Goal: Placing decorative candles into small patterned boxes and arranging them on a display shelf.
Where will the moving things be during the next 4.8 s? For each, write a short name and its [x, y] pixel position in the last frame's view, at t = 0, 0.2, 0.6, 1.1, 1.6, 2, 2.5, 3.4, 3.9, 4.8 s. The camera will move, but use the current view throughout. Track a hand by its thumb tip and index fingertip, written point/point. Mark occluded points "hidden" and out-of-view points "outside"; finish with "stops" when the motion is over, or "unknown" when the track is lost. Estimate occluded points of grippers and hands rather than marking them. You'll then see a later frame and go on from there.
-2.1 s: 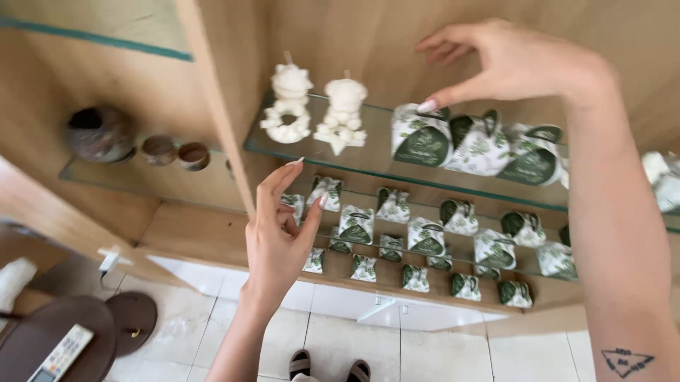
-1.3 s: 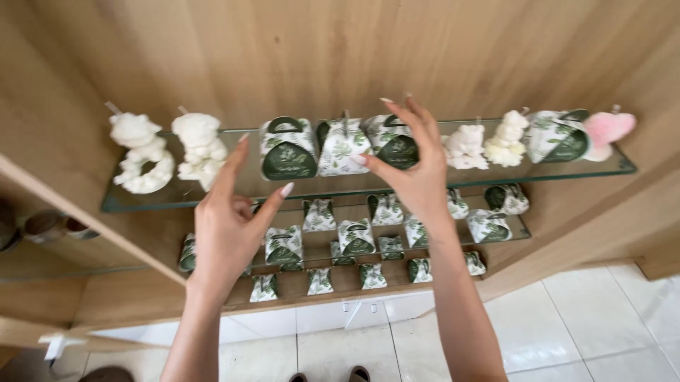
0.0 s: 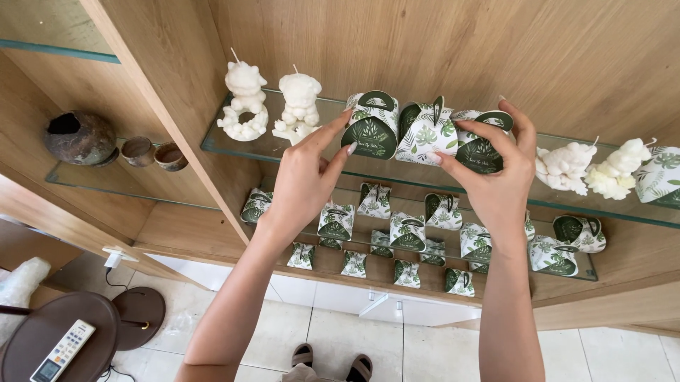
left hand: [348, 151]/[349, 112] [358, 156]/[348, 112] [383, 162]/[350, 99] [433, 191]/[461, 77] [405, 173]/[449, 81] [405, 172]/[449, 79] [403, 168]/[450, 81] [404, 168]/[450, 81] [405, 170]/[451, 82] [389, 204]/[421, 87]
right hand: [438, 158]/[463, 127] [441, 160]/[466, 126] [479, 161]/[483, 126] [503, 147]/[486, 129] [491, 149]/[482, 129] [489, 148]/[480, 128] [486, 147]/[480, 125] [497, 143]/[487, 125] [497, 143]/[487, 125] [501, 160]/[500, 128]

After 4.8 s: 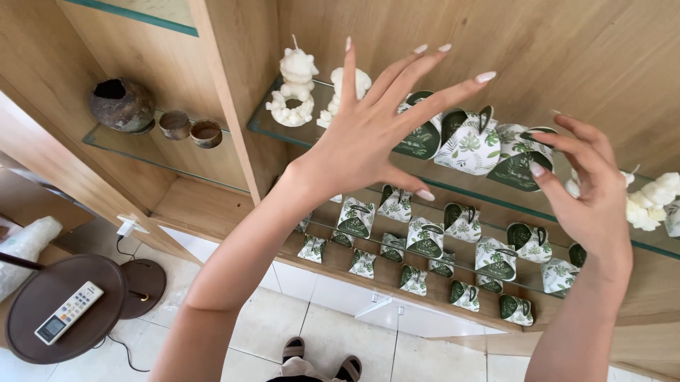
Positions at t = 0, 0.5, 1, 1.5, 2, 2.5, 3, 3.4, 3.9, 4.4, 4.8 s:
squat white animal candle: [602, 189] [602, 189] [602, 189] [602, 189] [602, 189] [602, 189] [602, 189] [602, 189] [602, 189] [602, 189] [586, 188]
left hand: [419, 198]/[477, 85] [340, 198]/[324, 101] [297, 196]/[268, 131] [298, 182]/[274, 118] [298, 182]/[274, 116] [297, 180]/[272, 115] [297, 178]/[273, 115] [297, 179]/[272, 114] [288, 199]/[260, 146] [449, 265]/[441, 224] [559, 316]/[542, 270]

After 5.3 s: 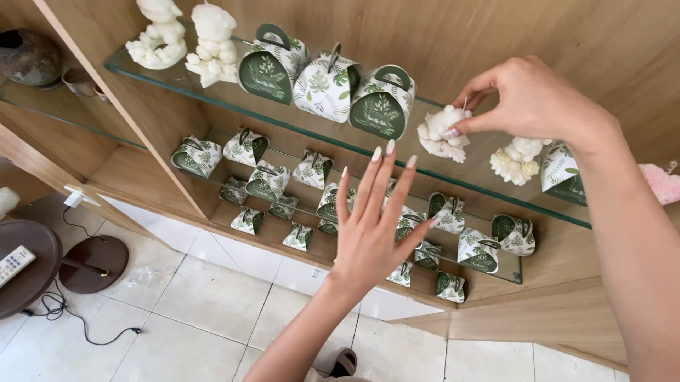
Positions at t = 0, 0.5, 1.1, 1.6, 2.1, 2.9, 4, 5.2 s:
bunny candle with yellow flower base: [518, 160] [518, 160] [518, 160] [518, 160] [518, 160] [518, 160] [518, 160] [498, 150]
left hand: [431, 219]/[408, 163] [424, 219]/[414, 164] [391, 261]/[388, 233] outside outside [424, 276]/[433, 273] [448, 246]/[455, 243] [465, 252]/[471, 250]
right hand: [457, 131]/[463, 107] [459, 137]/[471, 106] [467, 130]/[480, 59] [519, 244]/[525, 185] [664, 325]/[669, 270] [447, 139]/[456, 104] [510, 143]/[507, 91] [504, 155]/[511, 127]

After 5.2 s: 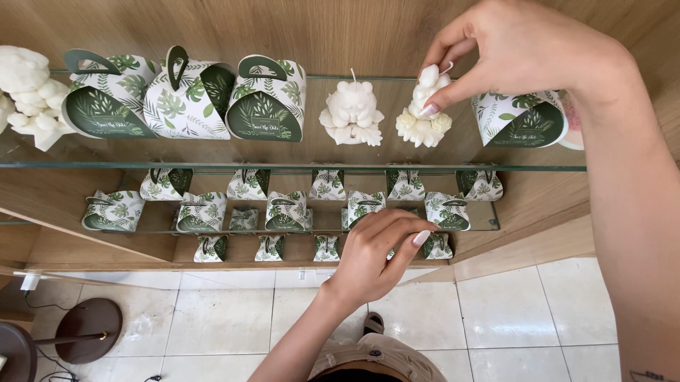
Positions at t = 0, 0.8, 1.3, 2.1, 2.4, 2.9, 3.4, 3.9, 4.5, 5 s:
green leaf-patterned gift box: [520, 119] [520, 119] [517, 111] [506, 111] stops
pink heart candle: [573, 120] [573, 120] [573, 120] [573, 120] [573, 120] [592, 113] [593, 111] [589, 123] stops
left hand: [421, 235]/[428, 230] [441, 240]/[448, 237] [485, 248]/[488, 243] [489, 253]/[492, 245] [483, 250]/[486, 246] [492, 260]/[499, 255] [488, 262]/[491, 256] [462, 273]/[466, 268] [413, 287]/[415, 280] [405, 289]/[408, 282]
right hand: [432, 112]/[433, 75] [512, 112]/[480, 22] [516, 148]/[489, 57] [524, 157]/[496, 51] [596, 113]/[573, 44] [589, 120]/[583, 90] [591, 128]/[581, 98] [541, 158]/[515, 34] [512, 141]/[482, 46] [510, 138]/[477, 45]

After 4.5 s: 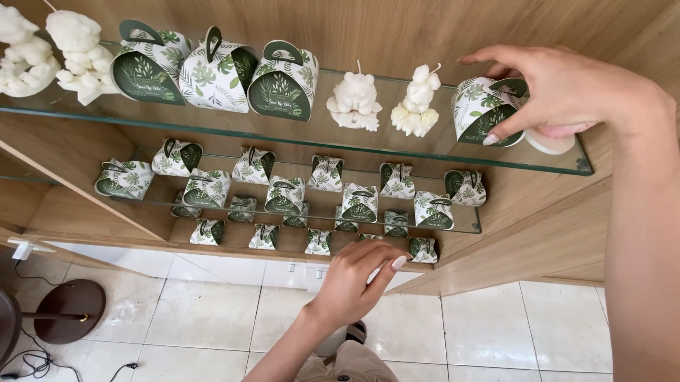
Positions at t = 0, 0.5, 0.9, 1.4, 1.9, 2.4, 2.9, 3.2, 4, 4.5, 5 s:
left hand: [398, 263]/[401, 258] [391, 262]/[394, 258] [354, 261]/[359, 250] [291, 174]/[255, 133] [292, 165]/[261, 124] [289, 161]/[257, 123] [288, 164]/[256, 123] [273, 161]/[231, 119] [212, 131]/[140, 87] [200, 137]/[114, 94] [178, 169]/[64, 128]
right hand: [494, 141]/[474, 58] [493, 139]/[470, 57] [326, 107]/outside [297, 118]/[256, 0] [295, 119]/[247, 13] [295, 114]/[239, 12] [297, 114]/[243, 15] [292, 118]/[240, 17] [254, 108]/[229, 26] [250, 103]/[220, 3] [255, 142]/[223, 65]

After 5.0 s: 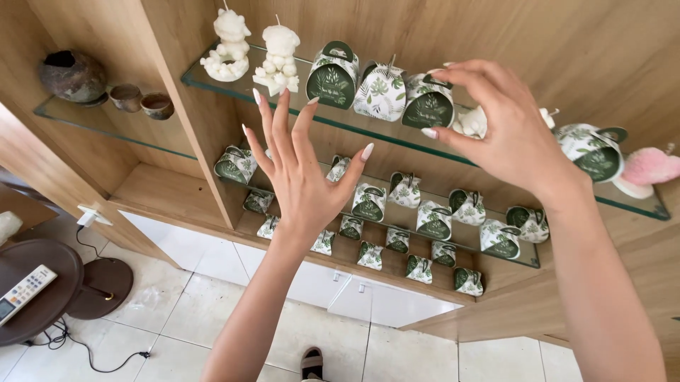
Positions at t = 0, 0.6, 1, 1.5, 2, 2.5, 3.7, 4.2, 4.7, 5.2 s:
left hand: [363, 147]/[308, 102] outside unknown
right hand: [435, 135]/[439, 76] outside outside outside unknown

